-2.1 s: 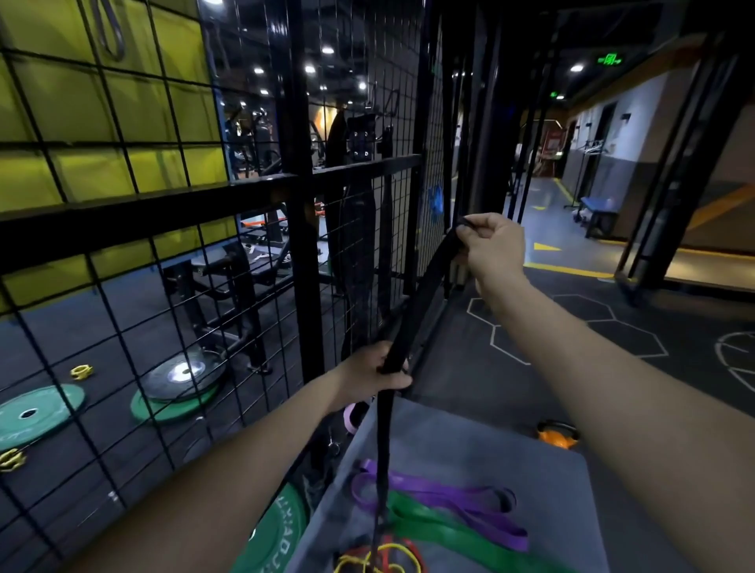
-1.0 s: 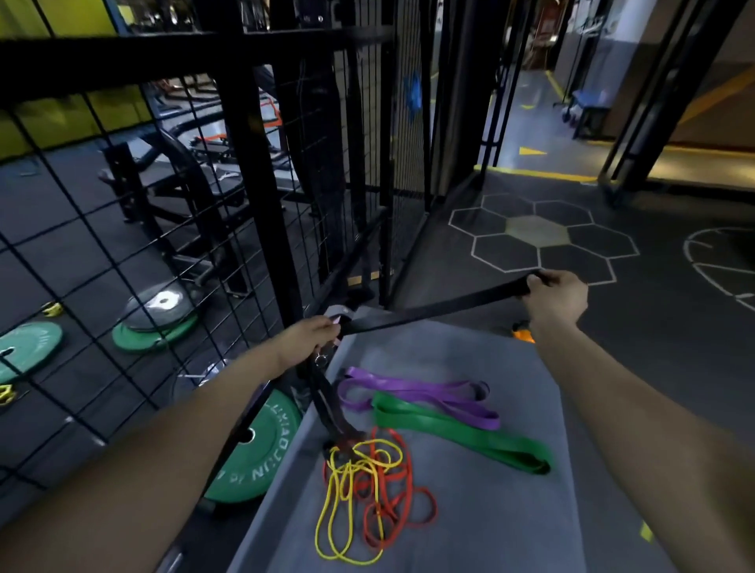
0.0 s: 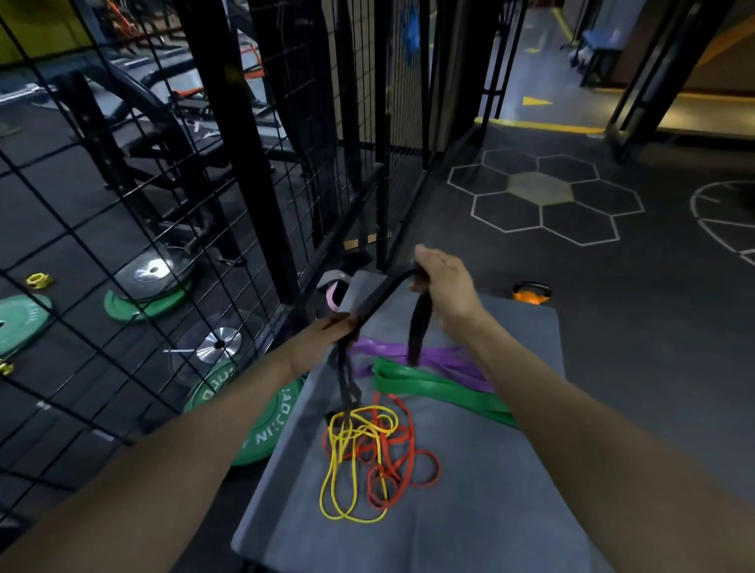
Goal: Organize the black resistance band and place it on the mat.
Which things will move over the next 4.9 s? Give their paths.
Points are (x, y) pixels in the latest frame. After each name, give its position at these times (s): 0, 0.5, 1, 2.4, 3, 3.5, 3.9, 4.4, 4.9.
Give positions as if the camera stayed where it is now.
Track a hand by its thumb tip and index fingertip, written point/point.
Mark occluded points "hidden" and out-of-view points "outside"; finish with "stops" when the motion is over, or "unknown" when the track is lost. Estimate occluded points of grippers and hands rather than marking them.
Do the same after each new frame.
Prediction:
black resistance band: (372, 304) (399, 326) (347, 355) (384, 317) (379, 353) (446, 415) (453, 442) (449, 430) (444, 425)
thin yellow resistance band: (354, 457) (354, 457) (354, 457) (354, 457) (354, 457) (354, 457) (406, 426) (396, 416) (363, 449)
left hand: (353, 318)/(362, 334) (366, 293)/(366, 307) (378, 256)/(390, 268) (379, 264)/(385, 277) (390, 318)/(398, 321) (384, 419)/(387, 417) (403, 437)/(394, 423) (375, 396)/(376, 410) (359, 425)/(343, 416)
right hand: (416, 247)/(411, 270) (442, 298)/(426, 320) (377, 255)/(376, 279) (383, 291)/(385, 278) (421, 309)/(419, 311) (487, 422)/(490, 418) (465, 447)/(476, 442) (434, 435)/(441, 436) (436, 430)/(442, 431)

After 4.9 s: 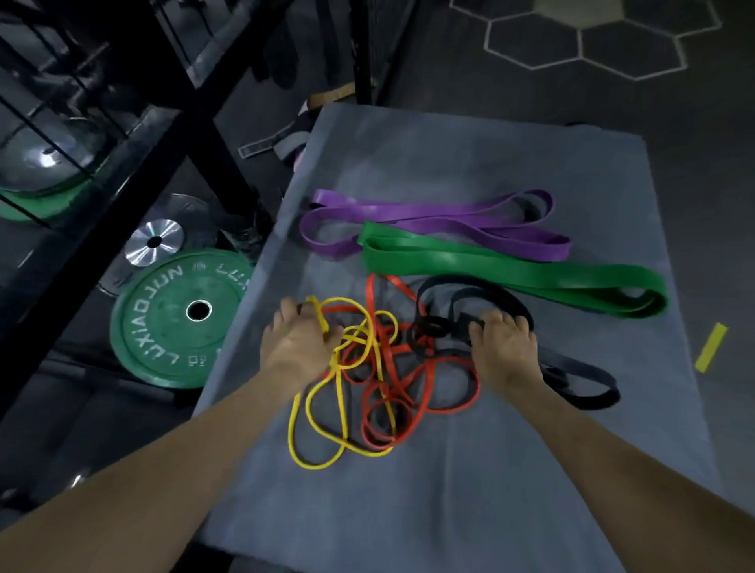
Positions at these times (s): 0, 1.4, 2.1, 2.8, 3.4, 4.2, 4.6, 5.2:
black resistance band: (490, 313) (545, 454) (559, 378) (621, 349) (579, 300) (551, 345) (528, 334) (524, 341)
thin yellow resistance band: (340, 372) (371, 413) stops
left hand: (340, 325)/(312, 313) (578, 368)/(577, 372) outside/(740, 201) (594, 332)/(609, 341) (439, 282)/(449, 258) (465, 298)/(481, 286) (451, 294)/(456, 289) (445, 332)/(426, 317)
right hand: (476, 322)/(483, 323) (596, 398)/(605, 383) outside unknown

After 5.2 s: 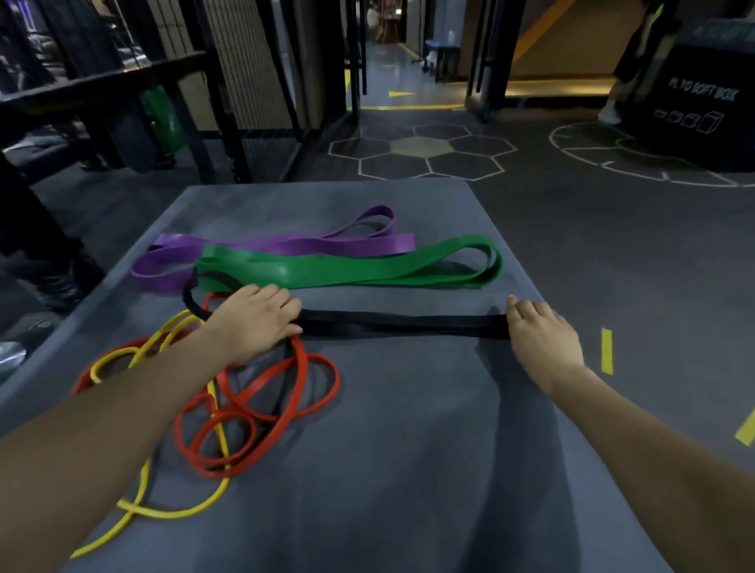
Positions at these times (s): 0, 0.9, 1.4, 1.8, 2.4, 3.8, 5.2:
black resistance band: (383, 324) (362, 315) (369, 319) (382, 319) (410, 316) (400, 316) (401, 320)
red resistance band: (248, 402) (248, 402) (248, 402) (248, 402) (248, 402) (263, 405) (207, 399)
thin yellow resistance band: (159, 413) (159, 413) (159, 413) (159, 413) (159, 413) (159, 413) (117, 387)
left hand: (294, 332)/(273, 324) (293, 299)/(308, 282) (292, 312)/(318, 287) (307, 311)/(309, 298) (302, 311)/(320, 277) (325, 332)/(294, 331) (256, 342)/(214, 310)
right hand: (526, 327)/(520, 294) (428, 345)/(405, 312) (402, 328)/(379, 296) (425, 315)/(395, 302) (354, 319)/(331, 294) (348, 309)/(336, 300) (359, 313)/(342, 306)

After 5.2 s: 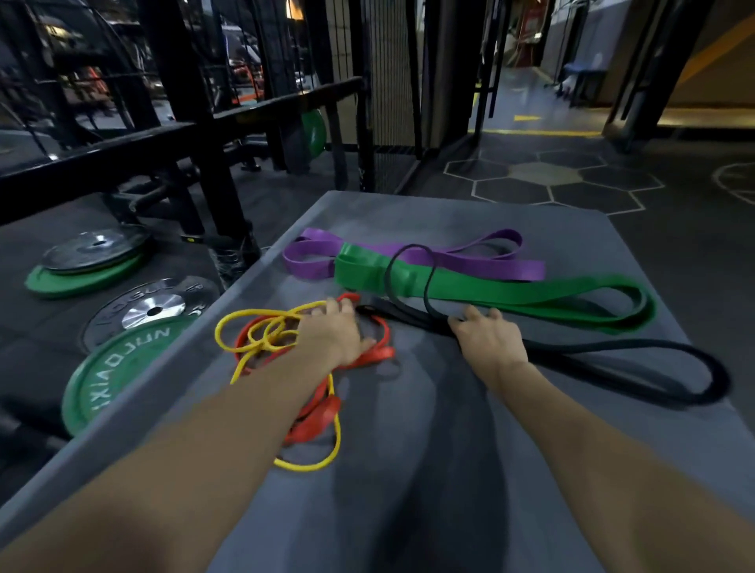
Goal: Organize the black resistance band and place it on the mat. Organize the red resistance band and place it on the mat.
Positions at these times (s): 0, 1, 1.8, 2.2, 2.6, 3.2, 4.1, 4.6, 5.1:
black resistance band: (531, 350) (539, 350) (506, 337) (506, 344) (500, 343) (500, 374) stops
red resistance band: (330, 378) (281, 352) (281, 352) (281, 352) (281, 352) (290, 390) (298, 342) (348, 250) (342, 320)
thin yellow resistance band: (274, 348) (246, 345) (246, 345) (246, 345) (246, 345) (243, 385) (222, 427) (214, 448) (166, 467)
left hand: (378, 338)/(345, 301) (417, 331)/(417, 329) (429, 315)/(441, 309) (437, 329)/(447, 313) (443, 333)/(453, 311) (265, 386)/(264, 351) (215, 370)/(216, 331) (285, 363)/(281, 352) (219, 274)/(210, 270)
right hand: (478, 333)/(461, 323) (466, 327)/(453, 318) (516, 337)/(507, 328) (509, 359)/(508, 343) (498, 352)/(497, 325) (330, 410)/(340, 368) (270, 298)/(272, 289) (354, 138)/(342, 117) (376, 247)/(380, 235)

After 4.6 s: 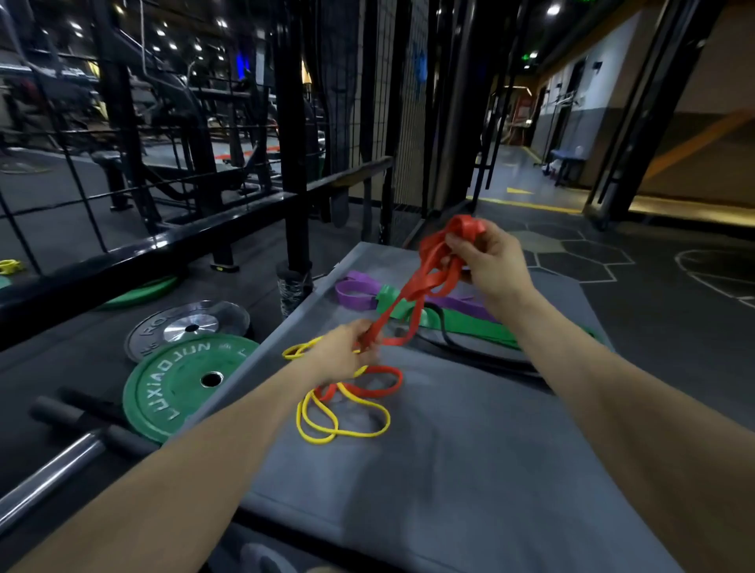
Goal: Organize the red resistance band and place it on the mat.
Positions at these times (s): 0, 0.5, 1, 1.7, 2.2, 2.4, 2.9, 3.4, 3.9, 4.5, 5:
red resistance band: (419, 289) (410, 331) (389, 346) (435, 319) (443, 313) (449, 334) (423, 378) (369, 381) (418, 368) (448, 350) (468, 364)
thin yellow resistance band: (333, 399) (329, 394) (339, 398) (347, 398) (297, 388) (291, 392) (274, 385) (281, 401) (289, 401) (341, 402) (341, 402)
left hand: (376, 353)/(376, 345) (353, 295)/(356, 292) (401, 283)/(398, 276) (364, 367)/(352, 351) (284, 329)/(281, 336) (289, 332)/(284, 340) (347, 369)/(350, 352) (336, 370)/(328, 359) (335, 385)/(325, 380) (386, 343)/(371, 342) (413, 326)/(399, 337)
right hand: (448, 239)/(448, 233) (444, 289)/(450, 283) (389, 325)/(388, 314) (455, 291)/(457, 284) (489, 286)/(489, 280) (485, 301)/(484, 295) (438, 355)/(446, 347) (379, 384)/(378, 358) (431, 355)/(442, 345) (451, 337)/(449, 326) (468, 338)/(486, 340)

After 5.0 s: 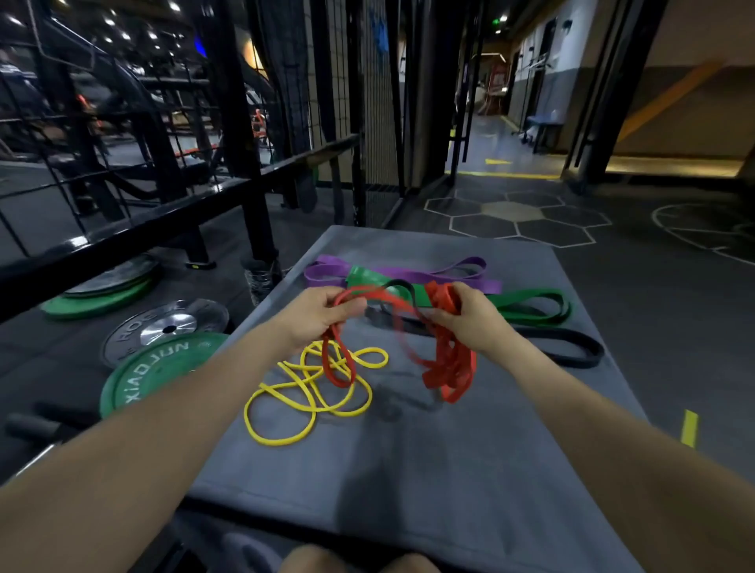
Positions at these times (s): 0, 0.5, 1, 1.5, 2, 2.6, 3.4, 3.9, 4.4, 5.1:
red resistance band: (431, 337) (456, 383) (459, 407) (496, 359) (447, 284) (420, 348) (414, 386) (459, 333) (373, 381) (386, 363)
left hand: (367, 303)/(353, 316) (342, 279)/(330, 305) (379, 201)/(376, 224) (235, 166)/(264, 187) (335, 275)/(327, 298) (316, 227)/(324, 229) (390, 242)/(391, 238) (328, 203)/(329, 179) (392, 106)/(396, 104) (422, 62)/(416, 47)
right hand: (426, 311)/(443, 310) (490, 342)/(500, 336) (417, 365)/(422, 314) (469, 330)/(484, 335) (502, 144)/(495, 155) (504, 230)/(515, 236) (387, 287)/(386, 272) (482, 198)/(477, 193) (401, 153)/(406, 140) (396, 75)/(410, 100)

